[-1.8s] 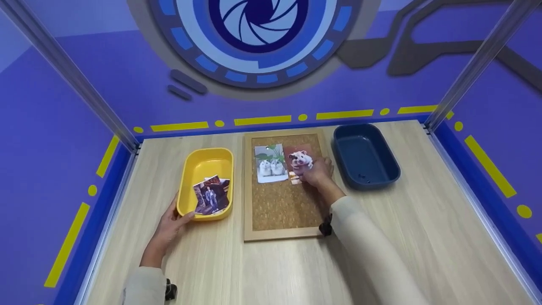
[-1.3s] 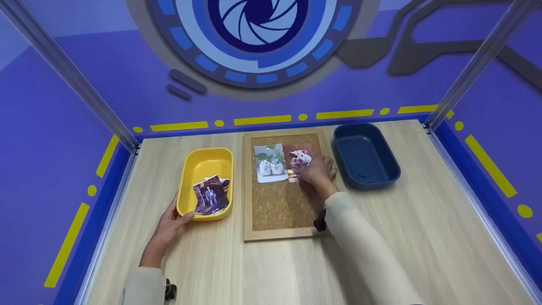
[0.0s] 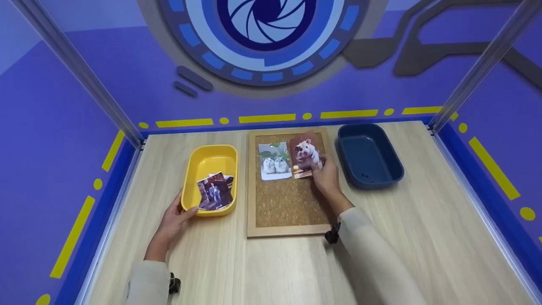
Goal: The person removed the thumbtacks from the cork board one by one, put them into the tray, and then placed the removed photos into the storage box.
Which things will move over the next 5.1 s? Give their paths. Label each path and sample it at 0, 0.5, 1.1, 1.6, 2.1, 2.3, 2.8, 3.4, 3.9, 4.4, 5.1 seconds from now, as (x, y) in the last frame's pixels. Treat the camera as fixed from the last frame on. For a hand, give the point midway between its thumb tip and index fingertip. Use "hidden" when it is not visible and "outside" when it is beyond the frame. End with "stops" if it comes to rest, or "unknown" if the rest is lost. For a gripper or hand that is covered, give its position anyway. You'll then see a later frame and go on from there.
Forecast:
brown photo of a single hamster: (306, 156) (305, 155) (292, 152) (278, 158) (258, 167) (251, 169) (239, 175) (223, 178) (216, 189) stops
right hand: (318, 165) (318, 156) (308, 158) (294, 163) (272, 169) (265, 170) (250, 177) (230, 187) (231, 188) (247, 185) (277, 180)

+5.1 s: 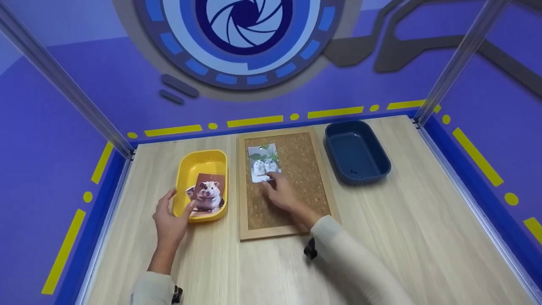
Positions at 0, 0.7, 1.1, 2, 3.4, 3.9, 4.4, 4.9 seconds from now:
left hand: (189, 198) (262, 186) (260, 177) stops
right hand: (268, 181) (280, 179) (281, 172) (273, 165) (267, 156) (264, 155) stops

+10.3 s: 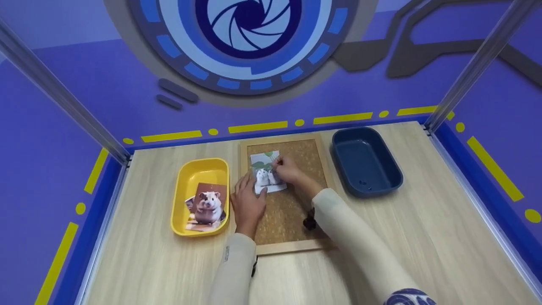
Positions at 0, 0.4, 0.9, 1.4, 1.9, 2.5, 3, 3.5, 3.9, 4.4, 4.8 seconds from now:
small silver thumbtack: (273, 164) (287, 178) (304, 185) (332, 183) (365, 176) (373, 184) stops
right hand: (278, 169) (291, 181) (308, 189) (337, 187) (368, 176) (380, 185) (380, 183) (364, 171) (331, 165) (293, 178) (286, 174)

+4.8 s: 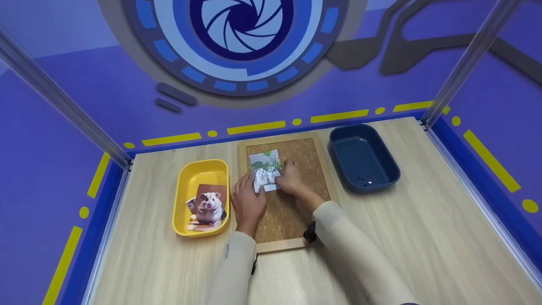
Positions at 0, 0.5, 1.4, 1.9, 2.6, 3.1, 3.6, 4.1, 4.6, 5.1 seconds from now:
left hand: (261, 182) (261, 183) (262, 184) (262, 184) (262, 184) (268, 189) (253, 207) (192, 215) stops

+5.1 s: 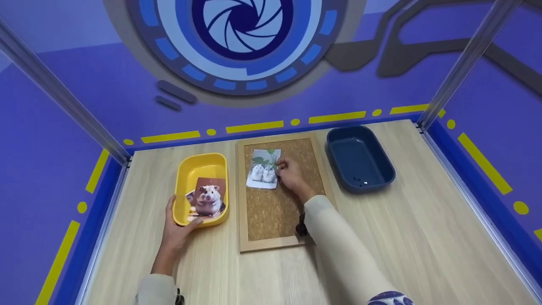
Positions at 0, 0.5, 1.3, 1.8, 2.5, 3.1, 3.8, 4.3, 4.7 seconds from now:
photo of two white hamsters: (263, 169) (264, 169) (264, 170) (265, 169) (263, 169) (256, 169) (239, 173) (231, 180) (222, 185)
right hand: (280, 171) (281, 172) (282, 172) (282, 170) (281, 171) (273, 171) (256, 173) (249, 179) (239, 183)

